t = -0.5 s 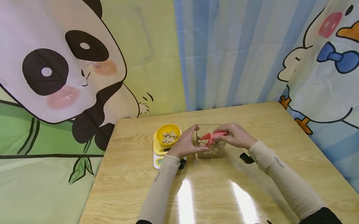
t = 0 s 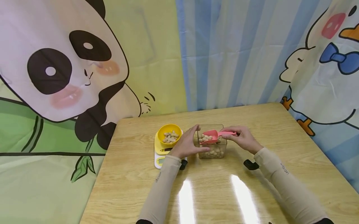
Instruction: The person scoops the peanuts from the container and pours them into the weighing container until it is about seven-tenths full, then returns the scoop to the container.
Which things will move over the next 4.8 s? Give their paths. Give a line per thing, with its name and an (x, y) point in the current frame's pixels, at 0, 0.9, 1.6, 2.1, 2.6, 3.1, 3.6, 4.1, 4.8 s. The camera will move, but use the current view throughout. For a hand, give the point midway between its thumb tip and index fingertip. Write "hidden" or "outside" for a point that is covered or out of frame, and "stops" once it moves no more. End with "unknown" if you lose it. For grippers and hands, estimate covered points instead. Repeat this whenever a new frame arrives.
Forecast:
pink plastic scoop: (213, 136) (216, 132) (216, 125) (206, 111) (185, 106) (177, 122) (178, 126) (185, 123) (210, 122)
scoopful of peanuts: (206, 138) (208, 133) (209, 126) (198, 112) (177, 109) (172, 125) (169, 136) hidden hidden
left hand: (203, 137) (197, 132) (167, 132) stops
right hand: (221, 134) (226, 131) (227, 124) (216, 109) (193, 104) (183, 118) (181, 122) (191, 119) (220, 118)

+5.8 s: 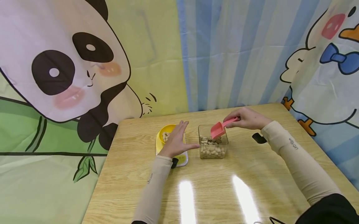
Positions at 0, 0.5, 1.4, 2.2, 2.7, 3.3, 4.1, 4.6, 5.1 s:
pink plastic scoop: (219, 129) (218, 131) (215, 136) (212, 136) stops
left hand: (192, 132) (203, 137) stops
right hand: (224, 125) (221, 129) (218, 135) (215, 136) (217, 134) (219, 133) (220, 133) (216, 134) (217, 135)

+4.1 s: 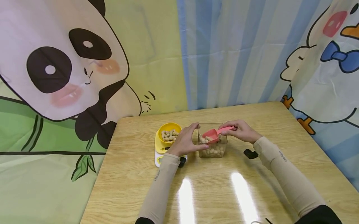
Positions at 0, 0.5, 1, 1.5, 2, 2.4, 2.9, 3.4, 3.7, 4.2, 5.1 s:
pink plastic scoop: (213, 134) (210, 135) (211, 136) (213, 136) (213, 135) (214, 135) (215, 135) (214, 135) (214, 135) (215, 133) (215, 123)
scoopful of peanuts: (205, 139) (204, 138) (204, 140) (205, 140) (205, 138) (205, 137) (207, 137) (206, 137) (206, 136) (207, 135) (208, 124)
left hand: (204, 135) (204, 135) (203, 135) (203, 135) (192, 130) (183, 129) (171, 130) (169, 132) stops
right hand: (220, 132) (215, 133) (217, 134) (219, 133) (220, 133) (222, 133) (223, 132) (222, 132) (222, 132) (224, 131) (225, 121)

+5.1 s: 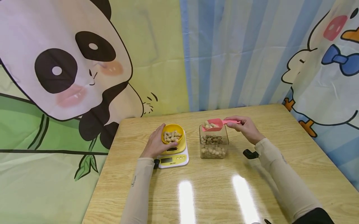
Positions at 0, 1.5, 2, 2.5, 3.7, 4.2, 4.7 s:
pink plastic scoop: (217, 124) (182, 114) (180, 123) (181, 124) (191, 119) (200, 119) (212, 126)
scoopful of peanuts: (209, 126) (176, 116) (175, 126) (172, 135) hidden hidden hidden
right hand: (226, 122) (190, 110) (186, 118) (187, 119) (199, 114) (210, 115) (222, 122)

